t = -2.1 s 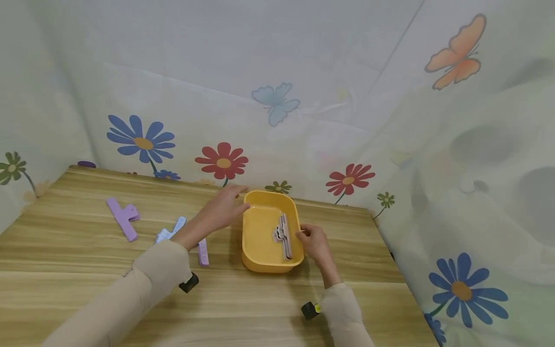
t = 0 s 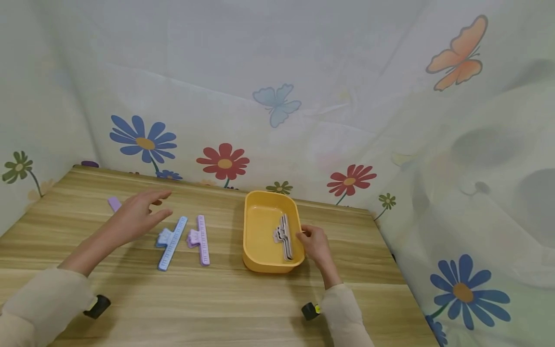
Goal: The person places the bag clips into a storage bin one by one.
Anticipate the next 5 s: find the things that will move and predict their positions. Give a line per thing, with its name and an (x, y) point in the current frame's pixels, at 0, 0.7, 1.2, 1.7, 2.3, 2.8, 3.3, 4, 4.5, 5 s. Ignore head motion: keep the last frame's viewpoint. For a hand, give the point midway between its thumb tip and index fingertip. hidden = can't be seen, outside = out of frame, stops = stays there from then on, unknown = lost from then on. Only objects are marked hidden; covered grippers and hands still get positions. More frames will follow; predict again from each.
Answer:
light blue bag clip: (172, 242) (172, 242) (172, 242) (172, 242) (173, 240) (174, 242) (174, 242) (170, 238) (171, 235) (175, 229)
left hand: (171, 201) (168, 218) (167, 231) (167, 233) (167, 234) (167, 234) (172, 233) (173, 228) (175, 224) (180, 218)

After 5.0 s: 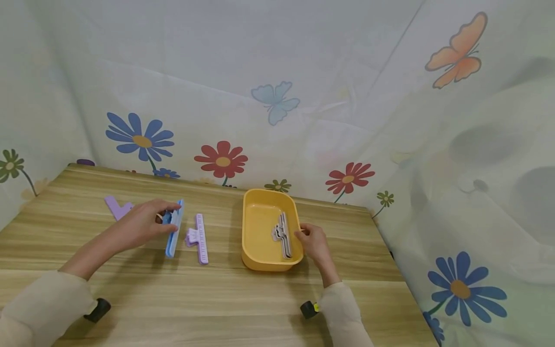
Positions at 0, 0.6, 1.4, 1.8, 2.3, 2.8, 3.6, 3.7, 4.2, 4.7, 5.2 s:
light blue bag clip: (174, 228) (187, 223) (208, 219) (220, 219) (236, 223) (251, 226) (269, 229) (271, 230) (273, 233) stops
left hand: (178, 217) (190, 212) (211, 209) (222, 208) (239, 211) (254, 213) (271, 219) (273, 220) (274, 222) (274, 222) (270, 226)

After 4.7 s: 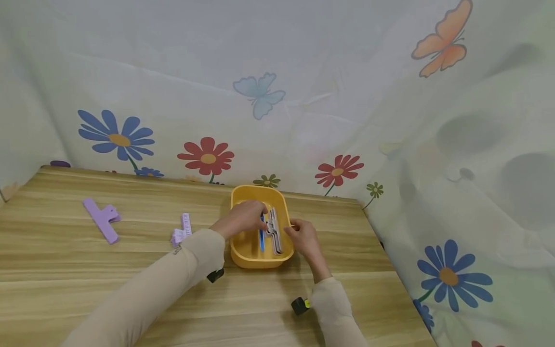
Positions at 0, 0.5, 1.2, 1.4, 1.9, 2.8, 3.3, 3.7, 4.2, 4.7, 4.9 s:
left hand: (263, 219) (259, 223) (262, 216) (262, 213) (262, 206) (262, 198) (261, 196) (250, 193) (226, 191) (194, 189) (182, 190)

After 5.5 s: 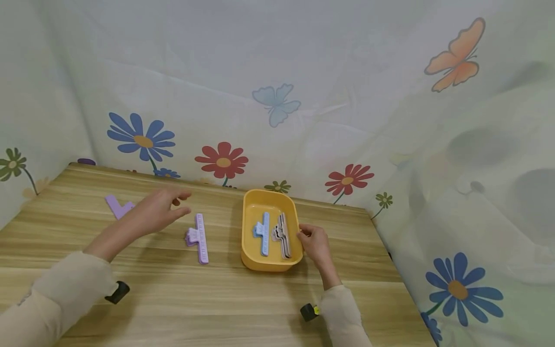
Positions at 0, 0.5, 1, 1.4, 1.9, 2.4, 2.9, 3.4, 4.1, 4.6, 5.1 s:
purple bag clip: (199, 237) (199, 237) (199, 237) (199, 237) (199, 237) (201, 236) (201, 236) (201, 237) (198, 228) (201, 215) (209, 193)
left hand: (189, 202) (191, 215) (191, 223) (192, 228) (192, 232) (193, 234) (193, 234) (196, 230) (199, 217) (201, 203) (209, 184)

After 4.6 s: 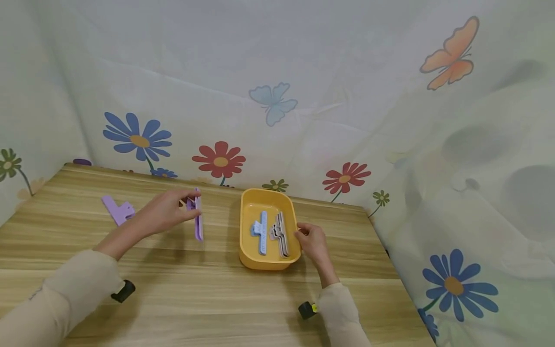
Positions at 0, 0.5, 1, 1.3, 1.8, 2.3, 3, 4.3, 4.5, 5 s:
purple bag clip: (198, 214) (205, 193) (212, 175) (213, 175) (222, 179) (233, 187) (246, 200) (264, 222) (263, 226) (261, 231)
left hand: (198, 202) (206, 183) (212, 167) (213, 166) (222, 172) (233, 178) (248, 189) (267, 212) (266, 214) (264, 219)

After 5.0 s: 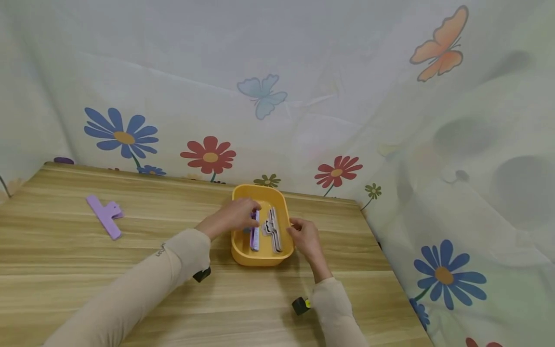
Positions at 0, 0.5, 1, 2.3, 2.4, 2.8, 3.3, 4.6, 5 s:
left hand: (256, 215) (255, 217) (256, 218) (249, 206) (247, 205) (234, 201) (209, 196) (141, 188) (128, 189)

